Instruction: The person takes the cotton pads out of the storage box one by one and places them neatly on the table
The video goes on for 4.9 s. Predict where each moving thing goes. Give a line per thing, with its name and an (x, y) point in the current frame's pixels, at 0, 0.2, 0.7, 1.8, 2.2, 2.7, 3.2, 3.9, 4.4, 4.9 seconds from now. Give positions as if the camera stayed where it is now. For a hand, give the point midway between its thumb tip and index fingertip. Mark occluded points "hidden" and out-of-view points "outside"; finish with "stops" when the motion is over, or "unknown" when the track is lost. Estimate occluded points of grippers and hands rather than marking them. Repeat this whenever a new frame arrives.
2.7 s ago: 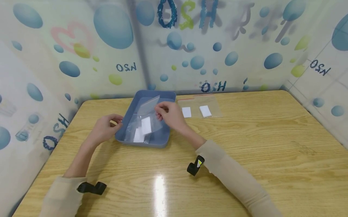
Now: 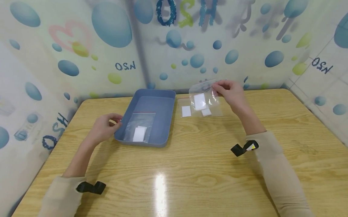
clear zip bag with white cotton pad: (203, 96) (207, 95) (214, 93) (226, 97) (229, 100) (232, 104) (233, 106) (231, 106) (230, 106) (228, 107)
right hand: (210, 86) (215, 84) (222, 82) (233, 87) (235, 90) (238, 95) (239, 98) (238, 99) (238, 100) (241, 98)

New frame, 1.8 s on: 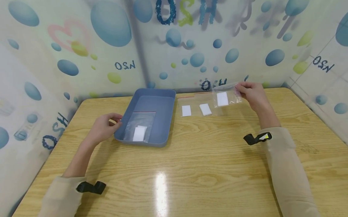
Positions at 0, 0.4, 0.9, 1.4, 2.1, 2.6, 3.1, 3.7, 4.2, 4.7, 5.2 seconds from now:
clear zip bag with white cotton pad: (226, 96) (229, 100) (232, 103) (233, 106) (231, 105) stops
right hand: (233, 86) (235, 89) (238, 94) (239, 98) (238, 99) (238, 100) (241, 97) (234, 90) (226, 88) (218, 89) (212, 89)

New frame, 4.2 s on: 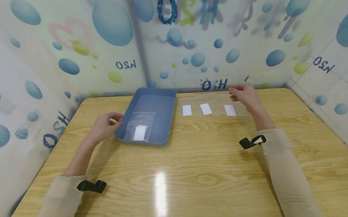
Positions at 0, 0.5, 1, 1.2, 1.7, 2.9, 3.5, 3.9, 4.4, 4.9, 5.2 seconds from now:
right hand: (227, 88) (219, 89) (213, 89) (210, 90) (202, 93) (186, 99) (174, 105) (166, 106) (158, 109) (155, 113) (153, 116)

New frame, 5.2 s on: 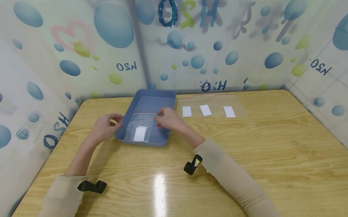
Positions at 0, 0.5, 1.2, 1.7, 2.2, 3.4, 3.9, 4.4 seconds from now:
clear zip bag with white cotton pad: (141, 127) (141, 127) (140, 127) (139, 126) (140, 124) (146, 119) (151, 115) (157, 112)
right hand: (153, 117) (152, 123) (148, 126) (146, 120) (144, 118) (149, 111) (155, 108) (162, 105)

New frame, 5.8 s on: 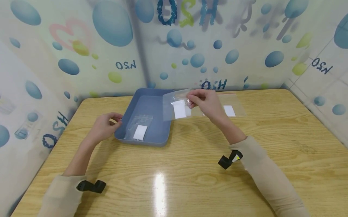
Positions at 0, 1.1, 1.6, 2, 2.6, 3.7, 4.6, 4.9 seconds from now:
clear zip bag with white cotton pad: (178, 105) (196, 95) (208, 91) (216, 87) (234, 87) (249, 94) (255, 106) (256, 106)
right hand: (185, 97) (204, 86) (217, 81) (226, 79) (244, 79) (258, 88) (260, 98) (263, 99)

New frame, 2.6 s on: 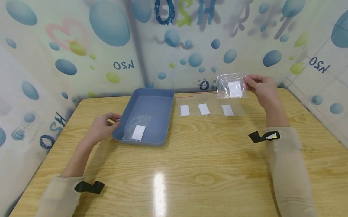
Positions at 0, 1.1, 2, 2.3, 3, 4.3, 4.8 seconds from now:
clear zip bag with white cotton pad: (232, 86) (247, 93) (253, 105) stops
right hand: (242, 78) (256, 87) (258, 98) (261, 99) (263, 96) (261, 96) (260, 90)

